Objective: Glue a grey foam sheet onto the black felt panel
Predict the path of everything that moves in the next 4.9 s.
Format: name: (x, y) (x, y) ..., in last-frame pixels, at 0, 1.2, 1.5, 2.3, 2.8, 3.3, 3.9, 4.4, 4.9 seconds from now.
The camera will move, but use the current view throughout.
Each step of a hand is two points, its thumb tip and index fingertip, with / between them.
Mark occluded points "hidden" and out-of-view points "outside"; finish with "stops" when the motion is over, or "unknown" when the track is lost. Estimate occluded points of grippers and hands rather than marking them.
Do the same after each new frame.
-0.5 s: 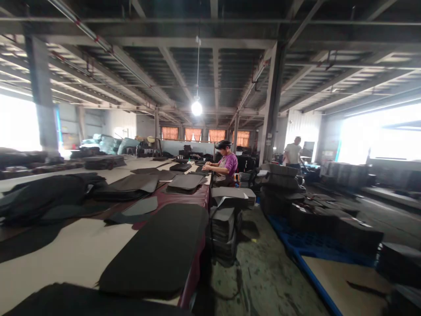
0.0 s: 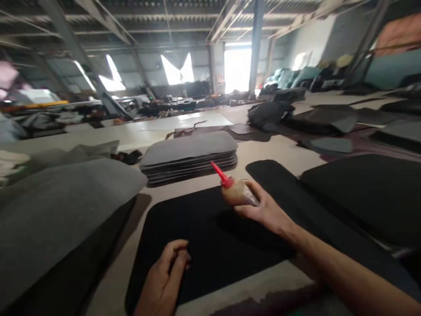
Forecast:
glue bottle with red nozzle: (238, 192) (188, 257) (181, 261) (171, 263) (158, 246) (168, 204) (198, 184) (254, 171) (275, 170)
left hand: (182, 257)/(185, 252) outside/(220, 270) outside/(222, 272) outside/(221, 280) outside/(224, 277) (228, 292)/(225, 275) (223, 289)/(221, 273) (191, 253)/(200, 238) (186, 234)/(179, 220)
right hand: (233, 208)/(236, 188) (185, 263)/(186, 243) (178, 265)/(180, 249) (166, 267)/(173, 253) (154, 247)/(154, 237) (165, 202)/(167, 195) (196, 181)/(199, 175) (251, 168)/(254, 164) (272, 167)/(274, 163)

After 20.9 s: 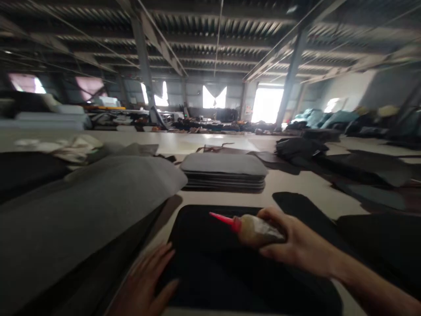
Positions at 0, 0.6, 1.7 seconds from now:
glue bottle with red nozzle: (257, 232) (218, 275) (195, 274)
left hand: (173, 281)/(176, 254) (171, 304)/(176, 260) (169, 306)/(177, 260)
right hand: (265, 254)/(258, 228) (219, 277)/(219, 262) (199, 270)/(196, 260)

